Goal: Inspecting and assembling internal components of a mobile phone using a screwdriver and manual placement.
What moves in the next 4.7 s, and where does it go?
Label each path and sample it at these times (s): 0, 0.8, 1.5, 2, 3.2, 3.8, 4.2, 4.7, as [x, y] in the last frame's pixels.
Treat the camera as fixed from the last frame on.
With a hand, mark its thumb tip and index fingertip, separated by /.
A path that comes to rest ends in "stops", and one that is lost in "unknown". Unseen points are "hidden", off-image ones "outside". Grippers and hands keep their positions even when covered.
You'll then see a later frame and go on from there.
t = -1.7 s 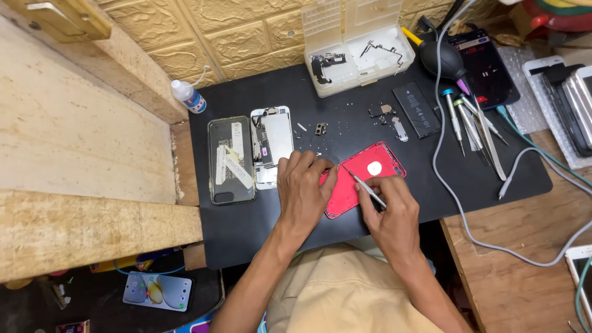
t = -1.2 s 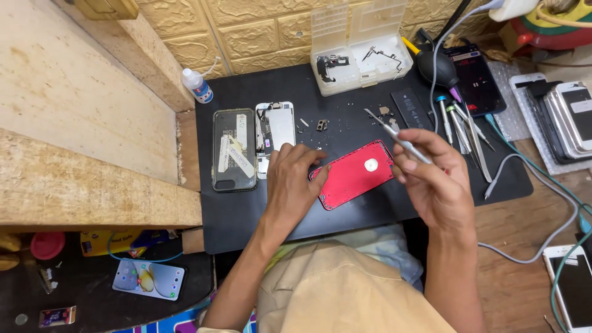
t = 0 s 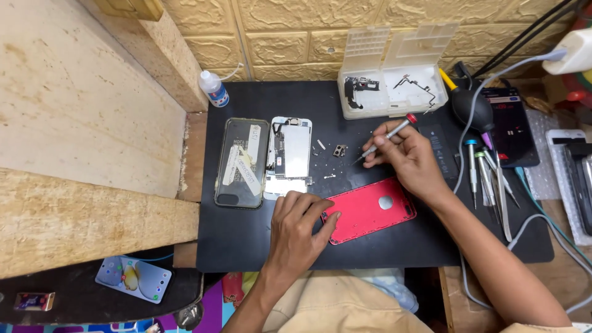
red-capped silver screwdriver: [386, 138] [375, 143] [378, 143] [376, 143] [398, 136] [411, 215] [391, 228] [385, 229]
left hand: [336, 212]/[333, 205] [336, 209]/[331, 203] [336, 210]/[331, 204] [336, 209]/[330, 203] [357, 240]/[337, 190] [366, 245]/[337, 206] [375, 252]/[333, 213] [371, 260]/[341, 208]
right hand: [378, 137]/[373, 133] [365, 151]/[383, 132] [369, 148]/[389, 114] [367, 149]/[386, 115] [396, 134]/[415, 119] [415, 220]/[423, 214] [390, 232]/[393, 228] [384, 232]/[387, 230]

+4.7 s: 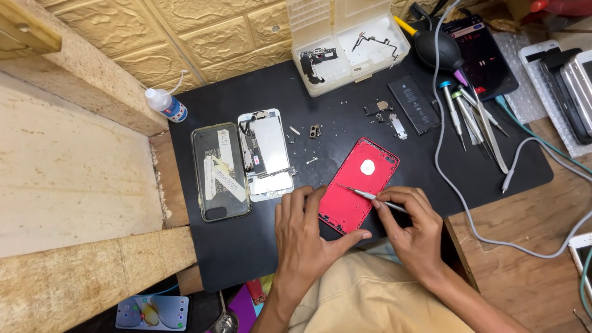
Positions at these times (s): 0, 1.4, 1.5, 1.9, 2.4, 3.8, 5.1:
right hand: [377, 202]/[380, 199] [372, 203]/[374, 201] [369, 206]/[372, 201] [366, 208]/[369, 198] [359, 203]/[373, 202] [360, 198]/[369, 201] [363, 201]/[367, 201]

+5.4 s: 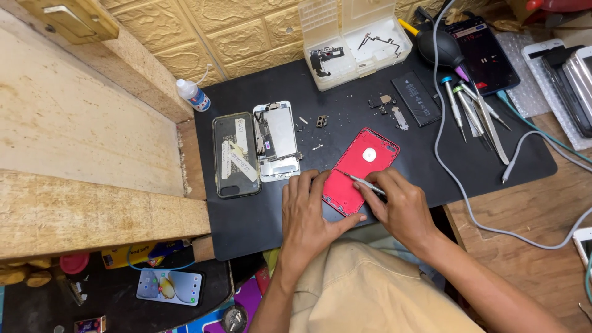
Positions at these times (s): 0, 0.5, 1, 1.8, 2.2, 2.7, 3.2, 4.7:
red-capped silver screwdriver: [370, 185] [345, 145] [333, 143] [332, 142] [330, 144] [327, 147] [376, 149] [372, 150]
left hand: [361, 216]/[330, 175] [358, 217]/[329, 175] [355, 218]/[328, 175] [350, 213]/[329, 172] [342, 214]/[327, 171] [335, 211]/[325, 174] [329, 174]/[331, 153] [340, 151]/[346, 149]
right hand: [359, 184]/[366, 183] [341, 155]/[340, 151] [329, 148]/[332, 147] [326, 148]/[325, 146] [327, 153]/[324, 146] [328, 152]/[327, 148] [377, 157]/[370, 148] [367, 158]/[367, 149]

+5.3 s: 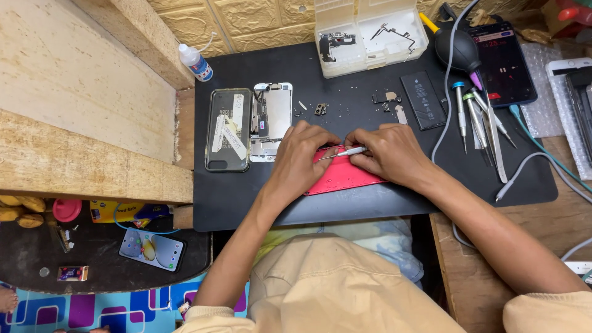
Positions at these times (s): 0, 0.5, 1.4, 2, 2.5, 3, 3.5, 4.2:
red-capped silver screwdriver: [354, 151] [375, 131] [357, 140] [359, 140] [410, 92] [351, 96] [339, 96] [340, 95]
left hand: [334, 153]/[339, 146] [335, 149]/[339, 144] [334, 150]/[338, 143] [336, 152]/[339, 131] [335, 145]/[309, 121] [334, 146]/[304, 120] stops
right hand: [349, 156]/[353, 144] [370, 139]/[365, 131] [354, 150]/[351, 142] [351, 150]/[352, 140] [413, 109]/[401, 93] [336, 108]/[329, 104] [331, 103]/[347, 71] [331, 102]/[350, 65]

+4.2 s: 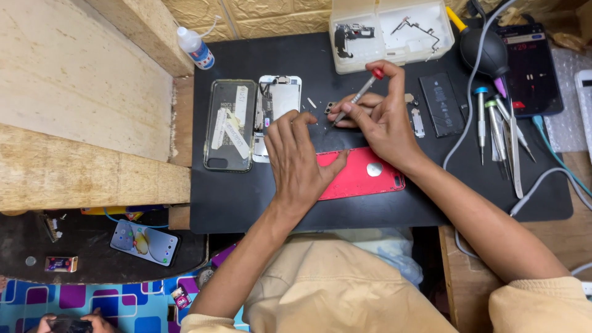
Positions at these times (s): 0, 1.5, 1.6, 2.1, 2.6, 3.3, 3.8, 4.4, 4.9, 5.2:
red-capped silver screwdriver: [356, 98] [368, 97] [368, 97] [368, 97] [375, 90] [453, 120] [406, 200] [370, 197] stops
left hand: [346, 152]/[315, 123] [347, 150]/[313, 126] [346, 150]/[313, 126] [345, 150]/[313, 126] [344, 151]/[318, 129] [341, 148]/[336, 150] [335, 159]/[332, 161] [337, 159]/[334, 162] stops
right hand: [345, 104]/[369, 65] [359, 99]/[381, 62] [359, 100]/[380, 62] [360, 99]/[380, 61] [366, 92]/[392, 55] [446, 119]/[448, 118] [396, 197]/[404, 187] [363, 191]/[367, 192] stops

